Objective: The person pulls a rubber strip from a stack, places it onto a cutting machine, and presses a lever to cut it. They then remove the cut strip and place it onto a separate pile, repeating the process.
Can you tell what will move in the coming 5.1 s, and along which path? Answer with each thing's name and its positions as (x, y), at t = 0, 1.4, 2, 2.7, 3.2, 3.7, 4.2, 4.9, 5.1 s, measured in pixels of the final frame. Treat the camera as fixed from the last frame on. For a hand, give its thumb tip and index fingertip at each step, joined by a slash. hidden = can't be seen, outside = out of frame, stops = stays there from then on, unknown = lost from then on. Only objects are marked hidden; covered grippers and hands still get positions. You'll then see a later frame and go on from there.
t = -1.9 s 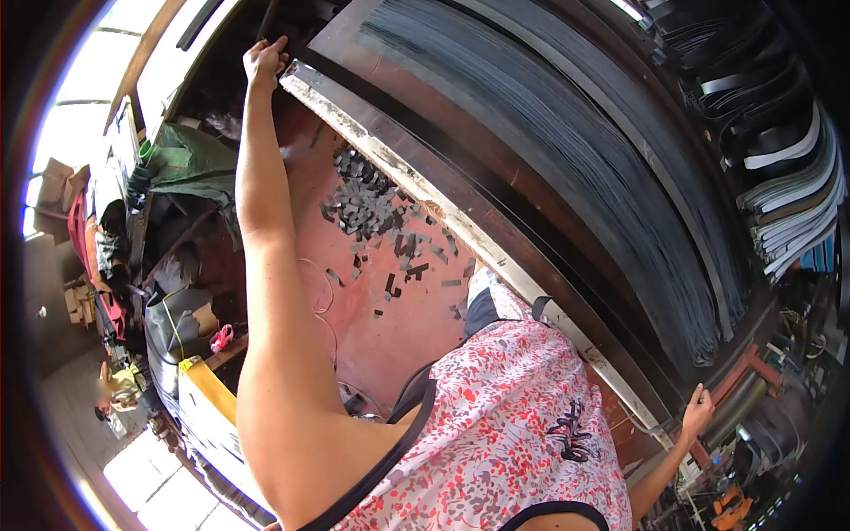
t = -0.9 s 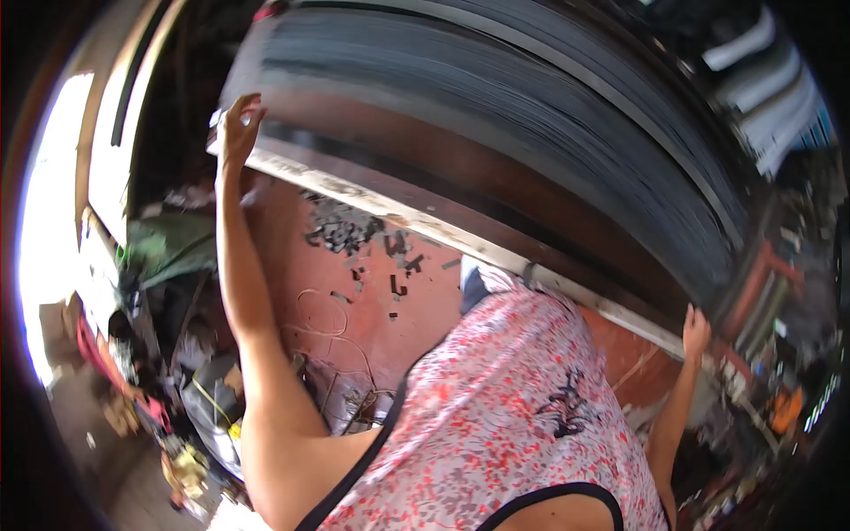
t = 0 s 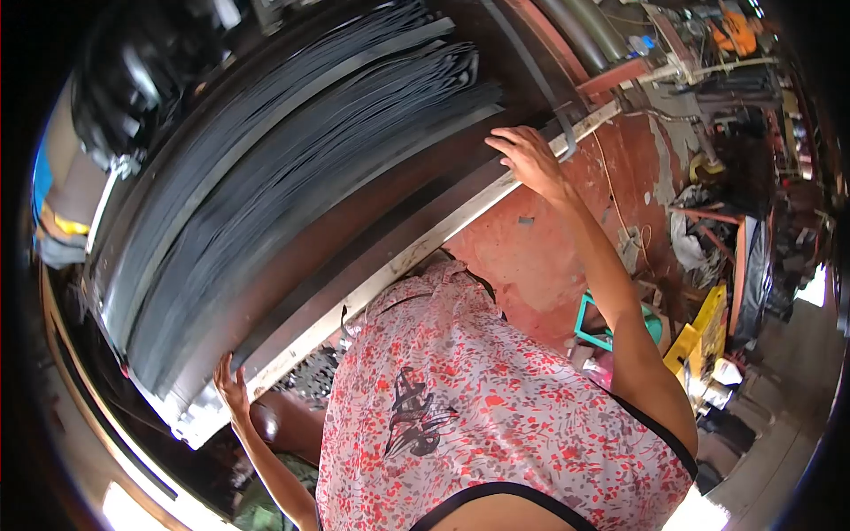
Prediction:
long black rubber strip: (365, 239) (358, 223) (347, 235) (329, 248) (308, 259) (268, 306) (269, 326) (246, 329) (238, 330)
left hand: (239, 368)/(228, 353) (302, 283)/(302, 263) (308, 278)/(308, 260) (310, 276)/(310, 258) (312, 273)/(311, 255) (309, 276)/(307, 251) (313, 280)/(296, 254) (193, 417)/(195, 421) (184, 419)/(181, 421)
right hand: (507, 159)/(491, 140) (477, 156)/(466, 138) (483, 154)/(484, 141) (481, 156)/(479, 144) (385, 190)/(375, 176) (349, 212)/(338, 197) (335, 215)/(346, 199) (459, 103)/(471, 85) (469, 105)/(480, 86)

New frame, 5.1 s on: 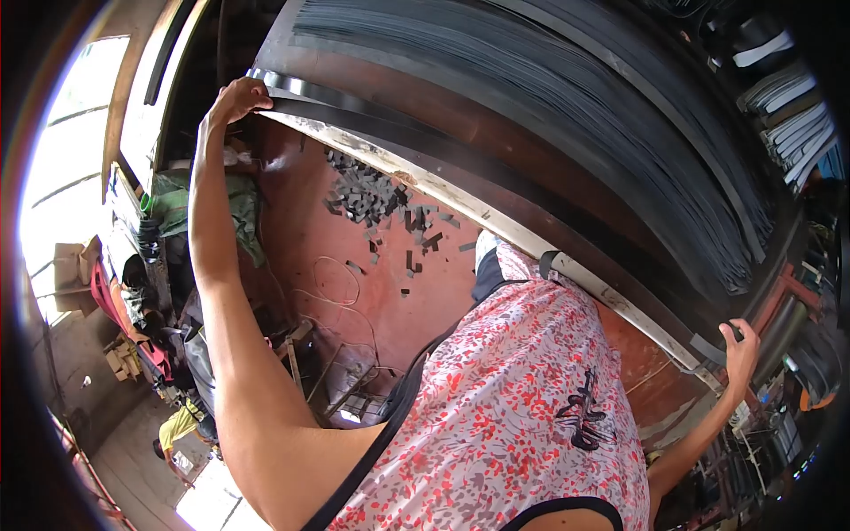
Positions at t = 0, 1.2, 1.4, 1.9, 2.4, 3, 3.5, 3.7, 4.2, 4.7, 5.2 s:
long black rubber strip: (511, 182) (511, 200) (510, 201) (510, 204) (513, 213) (550, 223) (556, 215) (564, 216) (569, 216) (570, 221) (558, 217)
left hand: (267, 104)/(261, 100) (275, 88)/(270, 82) (273, 88)/(269, 83) (273, 89)/(268, 82) (335, 107)/(345, 80) (412, 145)/(423, 124) (378, 122)/(386, 102) (369, 115)/(378, 96) (367, 113)/(379, 93) (364, 115)/(376, 96) (374, 122)/(388, 103)
right hand: (725, 324)/(734, 323) (696, 341)/(707, 343) (697, 340)/(708, 342) (689, 340)/(701, 340) (687, 336)/(698, 340) (687, 328)/(696, 331) (689, 324)/(701, 318) (680, 323)/(692, 311) (685, 325)/(693, 314) (695, 339)/(703, 323) (691, 339)/(706, 318)

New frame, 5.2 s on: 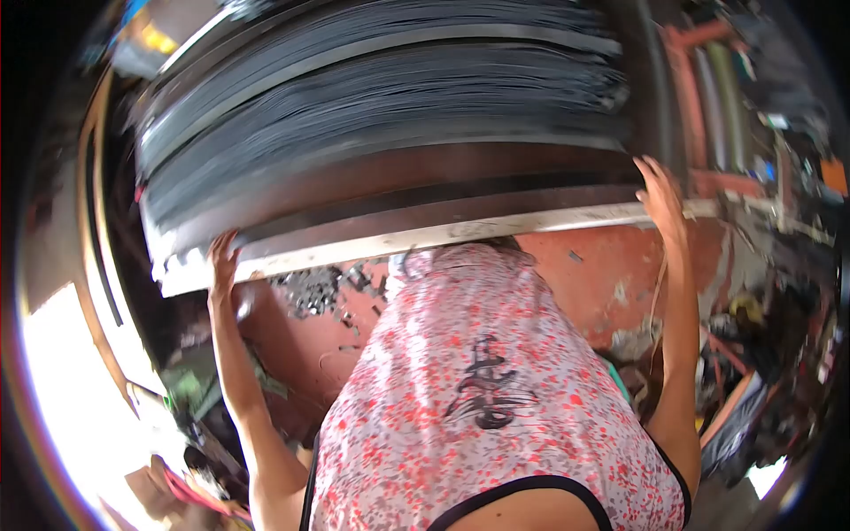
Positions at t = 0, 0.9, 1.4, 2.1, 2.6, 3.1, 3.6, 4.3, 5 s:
long black rubber strip: (425, 195) (381, 203) (388, 208) (452, 218) stops
left hand: (238, 249)/(234, 230) (201, 262)/(196, 243) (189, 269)/(185, 250) (207, 204)/(205, 191) (404, 115)/(407, 99) (524, 86)/(531, 76) (557, 80)/(561, 72) (566, 78)/(570, 73) (563, 96)/(571, 91)
right hand: (642, 192)/(637, 160) (619, 194)/(614, 167) (631, 197)/(626, 169) (669, 123)/(670, 107) (654, 86)/(650, 83) (642, 83)/(639, 76) (644, 83)/(643, 79) (647, 95)/(651, 88) (646, 108)/(650, 106)

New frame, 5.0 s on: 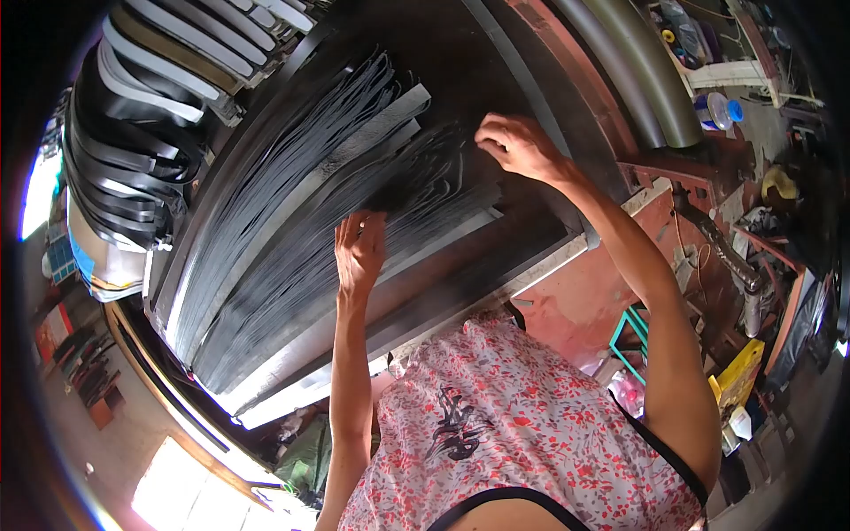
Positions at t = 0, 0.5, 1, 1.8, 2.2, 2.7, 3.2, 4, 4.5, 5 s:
long black rubber strip: hidden hidden hidden hidden (298, 188) (293, 196) (283, 194) (271, 205) (230, 298) (210, 311)
left hand: (379, 224)/(382, 215) (378, 218)/(379, 212) (376, 203)/(377, 194) (351, 168)/(343, 144) (351, 167)/(345, 143) (344, 163)/(341, 144) (333, 152)/(333, 143) (339, 150)/(336, 141) (311, 123)/(301, 123) (114, 397)/(103, 391)
right hand: (484, 144)/(486, 141) (486, 135)/(480, 128) (482, 126)/(479, 119) (438, 111)/(414, 70) (446, 107)/(437, 83) (444, 94)/(443, 89) (443, 94)/(439, 89) (449, 88)/(439, 81) (315, 92)/(305, 59) (350, 235)/(369, 229)

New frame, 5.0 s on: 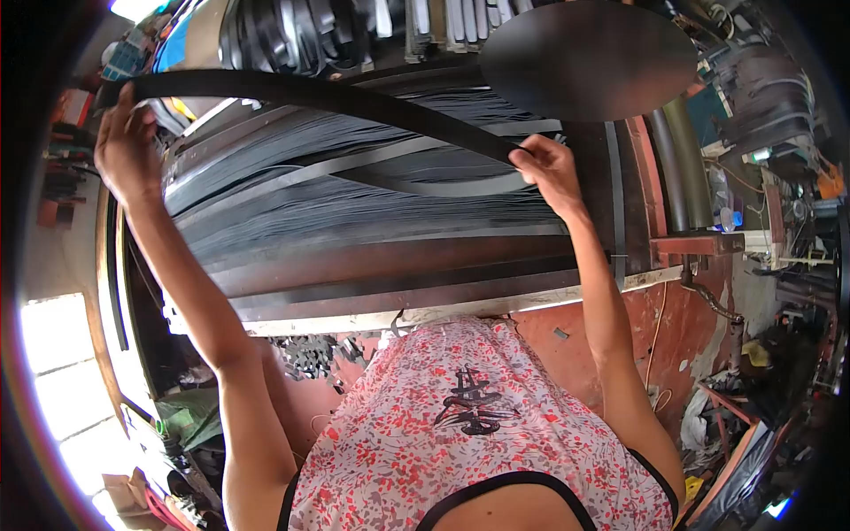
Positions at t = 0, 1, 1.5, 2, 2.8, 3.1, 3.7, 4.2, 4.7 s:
long black rubber strip: (379, 106) (250, 303) (285, 304) (290, 300) (385, 276) (414, 266) stops
left hand: (140, 107)/(138, 89) (153, 307)/(153, 312) (178, 311)/(176, 315) (177, 313)/(174, 316) (288, 299)/(288, 279) (279, 296)/(280, 278) (259, 293)/(258, 278) (258, 298)/(259, 283) (261, 300)/(261, 285)
right hand: (512, 155)/(518, 164) (607, 227)/(627, 238) (599, 238)/(622, 249) (590, 240)/(611, 251) (577, 228)/(593, 237) (573, 249)/(577, 228) (558, 257)/(554, 239) (577, 258)/(572, 238) (587, 261)/(581, 240)

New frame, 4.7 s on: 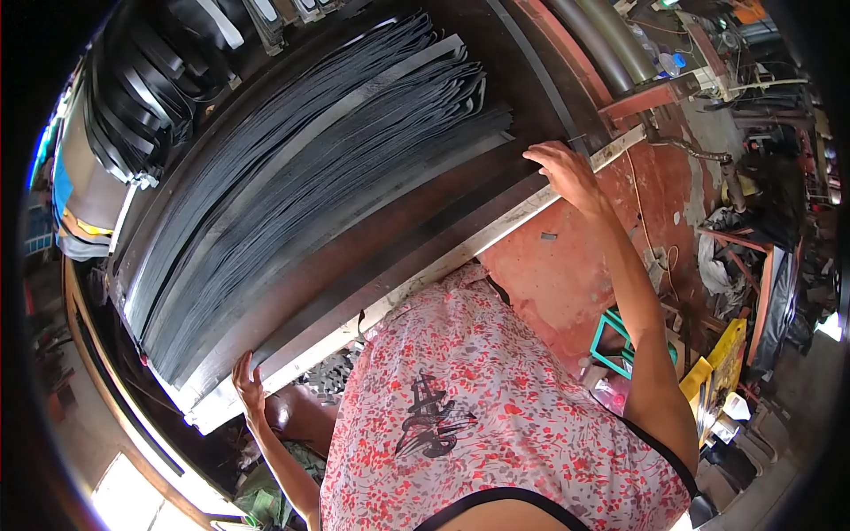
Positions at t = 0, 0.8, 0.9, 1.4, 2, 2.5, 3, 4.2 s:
left hand: (256, 367)/(248, 352) (275, 270)/(261, 249) (291, 240)/(278, 216) (381, 80)/(383, 51) (388, 76)/(393, 55) (391, 79)/(398, 58) stops
right hand: (544, 171)/(529, 153) (465, 35)/(450, 19) (460, 24)/(441, 7) (464, 29)/(455, 24) (473, 59)/(468, 42) (484, 59)/(473, 46) (502, 64)/(493, 54) (490, 71)/(484, 61)

